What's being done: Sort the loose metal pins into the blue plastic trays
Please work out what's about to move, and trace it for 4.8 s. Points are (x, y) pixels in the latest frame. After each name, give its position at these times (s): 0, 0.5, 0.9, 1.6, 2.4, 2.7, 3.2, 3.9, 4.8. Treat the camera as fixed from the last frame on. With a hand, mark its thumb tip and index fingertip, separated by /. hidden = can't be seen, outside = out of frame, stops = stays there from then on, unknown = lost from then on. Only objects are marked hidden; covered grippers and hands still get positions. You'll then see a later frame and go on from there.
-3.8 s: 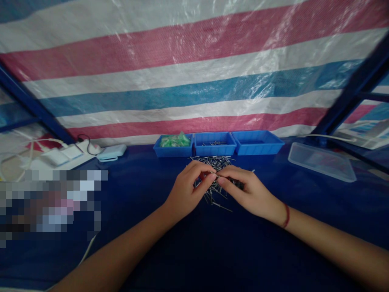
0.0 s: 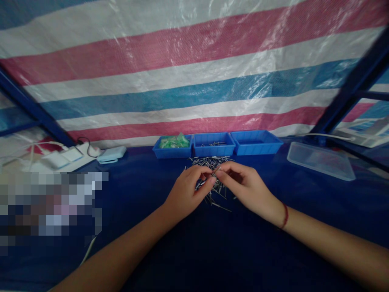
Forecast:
metal pin: hidden hidden hidden hidden hidden hidden (213, 177) (216, 176) (214, 141)
left hand: (213, 179)/(213, 177) (211, 179)/(209, 179) (208, 175)/(207, 175) (192, 168)/(196, 165) (197, 173)/(196, 174) (198, 173)/(199, 174) (210, 178)/(212, 179) (211, 177)/(214, 175) (196, 172)/(198, 173)
right hand: (216, 173)/(214, 177) (216, 175)/(210, 173) (214, 175)/(213, 174) (212, 138)/(214, 142) (223, 172)/(219, 173) (222, 173)/(218, 172) (217, 183)/(214, 185) (219, 179)/(216, 179) (215, 139)/(220, 139)

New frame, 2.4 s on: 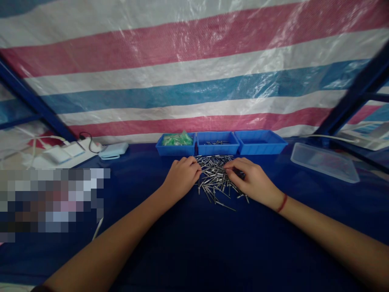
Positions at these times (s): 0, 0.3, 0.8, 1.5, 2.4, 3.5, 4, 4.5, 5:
metal pin: hidden hidden (219, 176) (221, 174) (219, 140) hidden hidden hidden hidden
left hand: (200, 171)/(200, 172) (203, 171)/(203, 172) (216, 177)/(217, 177) (217, 175)/(220, 173) (200, 170)/(202, 171) (213, 173)/(215, 168) (217, 174)/(218, 172) (214, 175)/(215, 172) (213, 174)/(214, 181)
right hand: (228, 171)/(223, 172) (227, 171)/(223, 171) (223, 181)/(220, 183) (225, 178)/(222, 178) (220, 138)/(225, 137) (222, 177)/(218, 180) (220, 177)/(215, 180) (224, 174)/(219, 171) (222, 177)/(223, 181)

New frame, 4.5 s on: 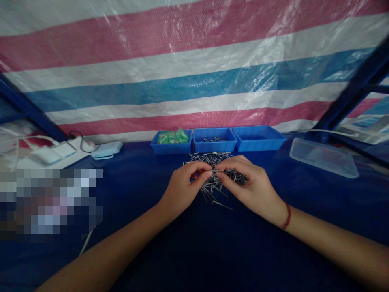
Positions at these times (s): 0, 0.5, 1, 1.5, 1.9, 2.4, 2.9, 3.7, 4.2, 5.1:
metal pin: hidden hidden hidden hidden (214, 174) (217, 173) (217, 170) (218, 172) (222, 144) hidden
left hand: (210, 174)/(212, 170) (209, 173)/(210, 181) (196, 168)/(202, 166) (198, 166)/(198, 166) (212, 176)/(215, 172) (213, 175)/(216, 174) (212, 172)/(214, 169) (210, 172)/(216, 164) (197, 170)/(208, 171) (207, 165)/(207, 166)
right hand: (221, 173)/(215, 171) (218, 177)/(219, 180) (216, 136)/(219, 140) (221, 170)/(219, 172) (216, 177)/(214, 183) (218, 177)/(214, 179) (222, 173)/(217, 167) (222, 175)/(224, 179) (225, 146)/(224, 142) (225, 168)/(220, 163)

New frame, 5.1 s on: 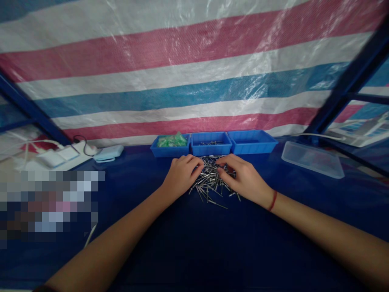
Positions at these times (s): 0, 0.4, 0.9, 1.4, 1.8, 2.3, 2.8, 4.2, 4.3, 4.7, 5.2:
left hand: (203, 167)/(203, 168) (211, 175)/(210, 171) (208, 172)/(210, 171) (209, 174)/(212, 173) (209, 175)/(214, 179) (196, 164)/(198, 164) (206, 172)/(207, 172) (207, 174)/(210, 172) (207, 174)/(209, 171) (206, 173)/(209, 173) (209, 177)/(212, 181)
right hand: (219, 170)/(215, 165) (216, 174)/(212, 178) (216, 173)/(213, 176) (219, 176)/(217, 174) (216, 183)/(219, 185) (213, 135)/(218, 140) (222, 162)/(220, 166) (212, 174)/(212, 176) (212, 174)/(213, 174) (213, 177)/(212, 175) (214, 179)/(216, 181)

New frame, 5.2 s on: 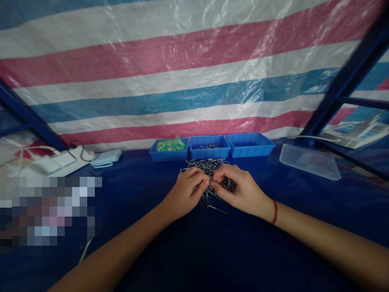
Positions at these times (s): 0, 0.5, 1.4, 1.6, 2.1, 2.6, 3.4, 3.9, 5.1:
left hand: (208, 182)/(212, 185) (191, 168)/(192, 170) (194, 172)/(193, 173) (196, 172)/(199, 174) (213, 182)/(215, 180) (217, 185)/(218, 187) (210, 181)/(209, 177) (197, 175)/(201, 171) (212, 192)/(209, 188)
right hand: (214, 184)/(216, 186) (207, 141)/(210, 143) (224, 171)/(221, 174) (220, 176)/(218, 180) (216, 181)/(213, 182) (217, 182)/(214, 180) (216, 179)/(213, 182) (218, 141)/(218, 141) (227, 169)/(221, 167)

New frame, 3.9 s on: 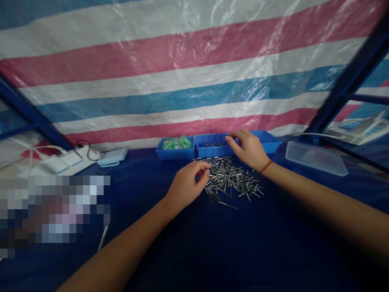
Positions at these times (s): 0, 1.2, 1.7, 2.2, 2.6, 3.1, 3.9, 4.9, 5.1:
metal pin: hidden hidden hidden (226, 172) (228, 173) (227, 174) (227, 139) hidden hidden
left hand: (208, 171)/(211, 168) (222, 188)/(218, 184) (217, 184)/(215, 183) (219, 172)/(219, 174) (225, 178)/(226, 177) (225, 178)/(225, 179) (214, 172)/(216, 164) (211, 180)/(214, 179) (213, 182)/(214, 180)
right hand: (227, 138)/(226, 138) (237, 166)/(230, 164) (236, 168)/(230, 167) (230, 174)/(228, 175) (230, 174)/(228, 176) (231, 176)/(227, 175) (231, 141)/(229, 147) (233, 175)/(227, 167) (233, 176)/(226, 168)

